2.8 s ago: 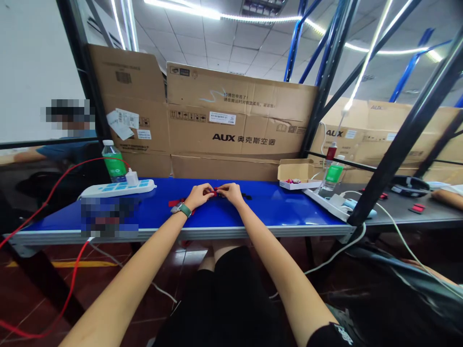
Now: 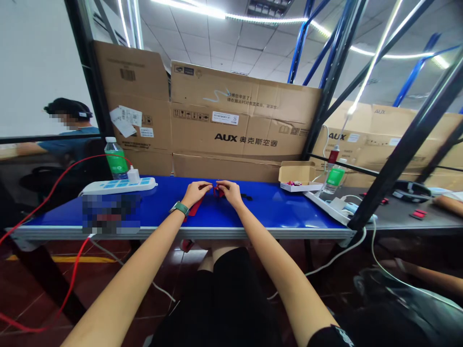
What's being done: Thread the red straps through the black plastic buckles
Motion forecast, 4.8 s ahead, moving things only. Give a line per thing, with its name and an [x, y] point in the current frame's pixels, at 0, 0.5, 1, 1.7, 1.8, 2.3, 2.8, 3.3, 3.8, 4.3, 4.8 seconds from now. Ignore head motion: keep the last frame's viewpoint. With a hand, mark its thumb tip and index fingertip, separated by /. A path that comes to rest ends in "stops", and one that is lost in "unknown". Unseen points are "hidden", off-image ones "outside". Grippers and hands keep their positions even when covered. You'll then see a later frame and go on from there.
right hand: [220, 187]/[216, 183] [217, 187]/[214, 186] [216, 188]/[215, 190] [217, 188]/[217, 191] [218, 186]/[217, 188] [218, 189]/[217, 191] [217, 188]/[215, 190] [215, 186]/[215, 188] [222, 181]/[223, 183] [218, 183]/[226, 181] [215, 186]/[213, 185]

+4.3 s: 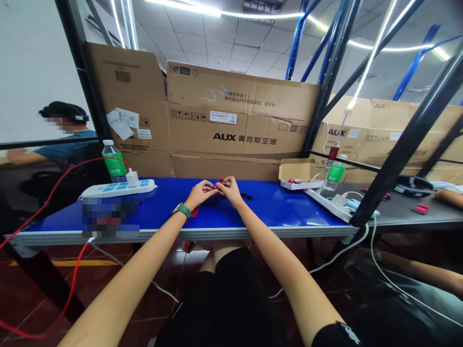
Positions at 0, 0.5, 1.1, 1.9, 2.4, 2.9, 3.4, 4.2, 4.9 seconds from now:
red strap: [220, 184] [208, 186] [208, 187] [215, 190] [212, 192] [215, 188] [209, 186] [212, 187] [213, 192]
left hand: [218, 191]/[213, 188] [210, 181]/[208, 184] [216, 189]/[213, 186] [215, 189]/[216, 188] [212, 190]/[213, 191] [213, 186]/[211, 184] [208, 186]/[208, 186] [211, 189]/[212, 189] [215, 196]/[218, 190]
right hand: [217, 183]/[225, 181] [214, 187]/[213, 185] [214, 187]/[214, 188] [218, 185]/[221, 185] [215, 187]/[216, 188] [218, 184]/[219, 184] [216, 188]/[216, 189] [217, 190]/[218, 185] [218, 189]/[218, 192]

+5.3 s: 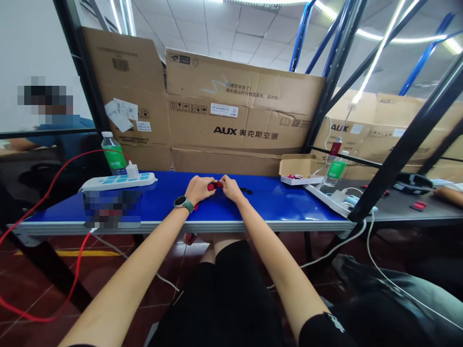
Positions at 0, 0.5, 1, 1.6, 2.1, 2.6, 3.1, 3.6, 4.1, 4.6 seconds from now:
red strap: [215, 185] [217, 182] [225, 183] [233, 184] hidden hidden hidden hidden [233, 184] [233, 184]
red strap: [196, 206] [196, 206] [198, 201] [203, 200] [208, 202] [212, 204] [213, 204] [214, 204] [215, 201] [210, 200]
red strap with black buckle: hidden hidden [223, 185] [223, 185] [220, 185] [222, 184] [219, 184] [217, 177] stops
black plastic buckle: hidden hidden hidden hidden hidden hidden hidden [225, 177] [236, 171] [216, 182]
left hand: [214, 190]/[215, 185] [215, 188]/[216, 182] [202, 190]/[206, 191] [205, 191]/[210, 193] [211, 192]/[215, 192] [212, 195]/[213, 195] [213, 195]/[216, 195] [213, 194]/[215, 193] [217, 195]/[222, 195] [214, 182]/[214, 181]

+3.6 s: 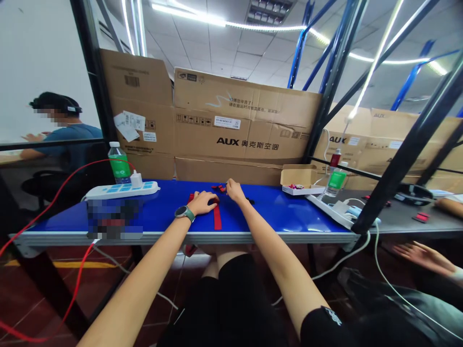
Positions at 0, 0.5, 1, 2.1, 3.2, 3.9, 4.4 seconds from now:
red strap: [217, 214] [218, 211] [213, 210] [217, 208] [248, 177] [255, 181] [227, 191]
black plastic buckle: [227, 187] [238, 181] [219, 192] [204, 188] [205, 186] [209, 188] [216, 192]
left hand: [216, 204]/[218, 203] [220, 205]/[224, 205] [217, 192]/[217, 191] [207, 188]/[207, 188] [207, 186]/[206, 187] [212, 190]/[212, 189] [217, 191]/[217, 189]
right hand: [228, 182]/[226, 185] [237, 183]/[238, 183] [220, 195]/[219, 194] [228, 197]/[225, 199] [249, 177]/[245, 181] [253, 175]/[251, 177] [228, 188]/[223, 193]

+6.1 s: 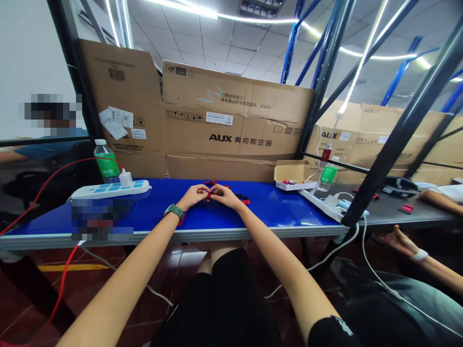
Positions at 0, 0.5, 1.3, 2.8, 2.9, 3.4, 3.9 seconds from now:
red strap: [213, 195] [218, 200] [213, 197] [215, 208] stops
left hand: [212, 195]/[210, 192] [212, 195]/[209, 192] [212, 195]/[211, 193] [198, 192]/[201, 189] [198, 193]/[201, 191] [216, 208]/[217, 206] [218, 207]/[222, 205]
right hand: [211, 197]/[211, 192] [213, 192]/[216, 190] [211, 196]/[217, 191] [211, 202]/[208, 196] [215, 198]/[212, 195] [242, 192]/[240, 190] [237, 189]/[235, 186]

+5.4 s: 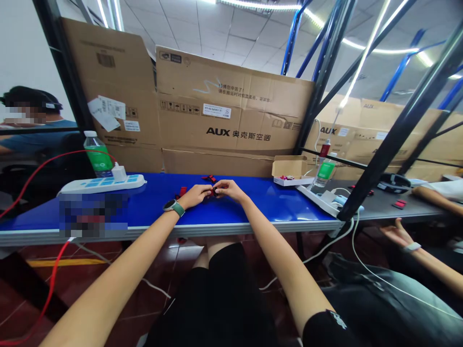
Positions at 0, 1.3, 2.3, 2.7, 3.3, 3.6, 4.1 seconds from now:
red strap: [211, 195] [210, 193] [217, 190] [211, 182] [211, 182] [209, 183] [208, 187]
black plastic buckle: [214, 192] [214, 193] [207, 189] [207, 184] stops
left hand: [212, 193]/[211, 197] [213, 198]/[213, 191] [209, 192]/[210, 188] [209, 185]/[209, 182] stops
right hand: [215, 192]/[214, 188] [212, 192]/[215, 192] [228, 179]/[230, 180] [218, 182]/[212, 182] [215, 185]/[210, 179] [213, 186]/[210, 186] [213, 188]/[210, 189]

